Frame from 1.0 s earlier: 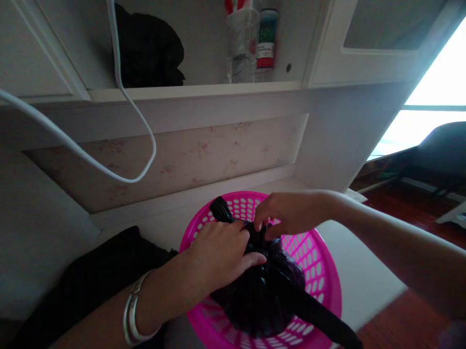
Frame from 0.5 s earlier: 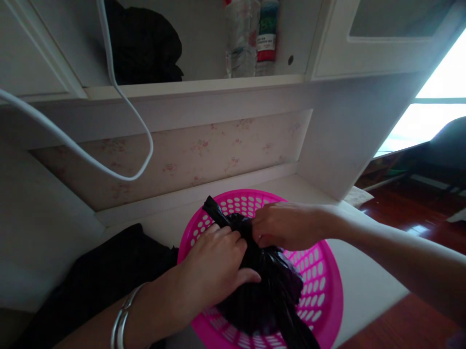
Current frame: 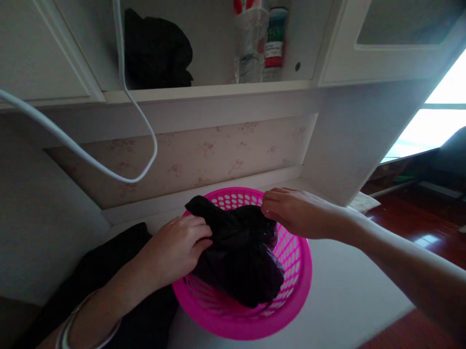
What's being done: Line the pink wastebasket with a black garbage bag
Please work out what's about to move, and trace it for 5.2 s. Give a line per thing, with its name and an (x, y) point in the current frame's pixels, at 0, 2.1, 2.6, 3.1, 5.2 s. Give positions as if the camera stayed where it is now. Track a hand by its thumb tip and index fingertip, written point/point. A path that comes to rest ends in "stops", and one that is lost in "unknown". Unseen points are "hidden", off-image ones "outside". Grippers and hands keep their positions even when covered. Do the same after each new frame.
pink plastic wastebasket: (244, 267) (235, 269) (235, 230) (228, 229) (240, 260)
black garbage bag with trash: (239, 252) (227, 250) (241, 282) (236, 275) (241, 259)
left hand: (209, 239)/(210, 247) (207, 250)/(208, 233) outside/(204, 348) (170, 286)/(172, 266) (171, 238)/(183, 233)
right hand: (267, 218)/(268, 223) (246, 230)/(247, 229) (287, 306)/(286, 309) (303, 239)/(304, 227) (289, 187)/(276, 186)

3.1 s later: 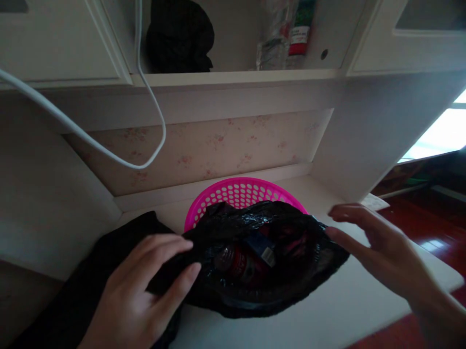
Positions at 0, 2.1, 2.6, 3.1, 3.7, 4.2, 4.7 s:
pink plastic wastebasket: (246, 218) (255, 249) (248, 247) (226, 251) (231, 244) (238, 246) (240, 244)
black garbage bag with trash: (255, 262) (254, 249) (246, 248) (226, 251) (231, 244) (238, 246) (240, 244)
left hand: (192, 268)/(193, 250) (189, 225)/(197, 222) (185, 213)/(211, 216) (160, 210)/(167, 211) (196, 200)/(198, 188) (190, 200)/(196, 194) (198, 198)/(201, 190)
right hand: (321, 232)/(321, 221) (304, 182)/(289, 181) (287, 210)/(273, 206) (291, 196)/(286, 207) (251, 173)/(251, 178) (252, 176)/(256, 175) (240, 175)/(243, 175)

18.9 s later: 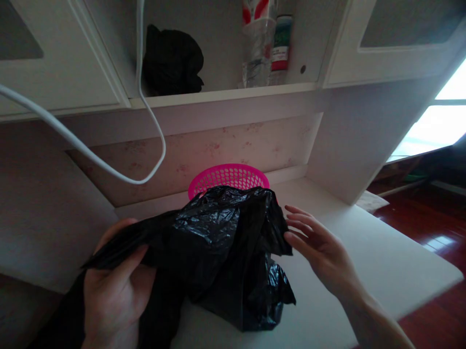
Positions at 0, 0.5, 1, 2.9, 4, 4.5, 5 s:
black garbage bag with trash: (226, 252) (224, 251) (240, 271) (245, 289) (248, 298) (257, 300) (252, 300)
right hand: (290, 236)/(289, 219) (299, 233)/(303, 214) (386, 208)/(370, 201) (290, 275)/(271, 297) (257, 273)/(248, 242) (256, 240)/(257, 253) (288, 289)/(258, 265)

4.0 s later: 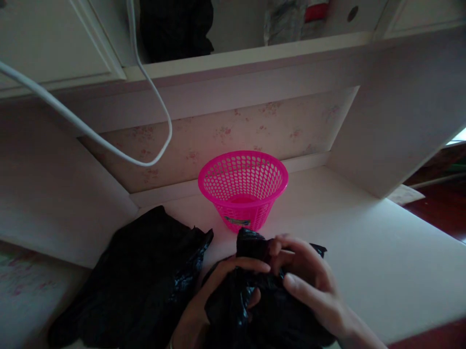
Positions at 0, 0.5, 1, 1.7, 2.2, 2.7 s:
black garbage bag with trash: (266, 302) (275, 304) (274, 314) (269, 298) (269, 303) (268, 303)
left hand: (259, 293)/(260, 266) (276, 339)/(285, 315) unknown
right hand: (276, 276)/(266, 240) (274, 238)/(274, 251) (324, 309)/(280, 270) (269, 305)/(265, 257) (291, 270)/(292, 283) (296, 298)/(279, 251)

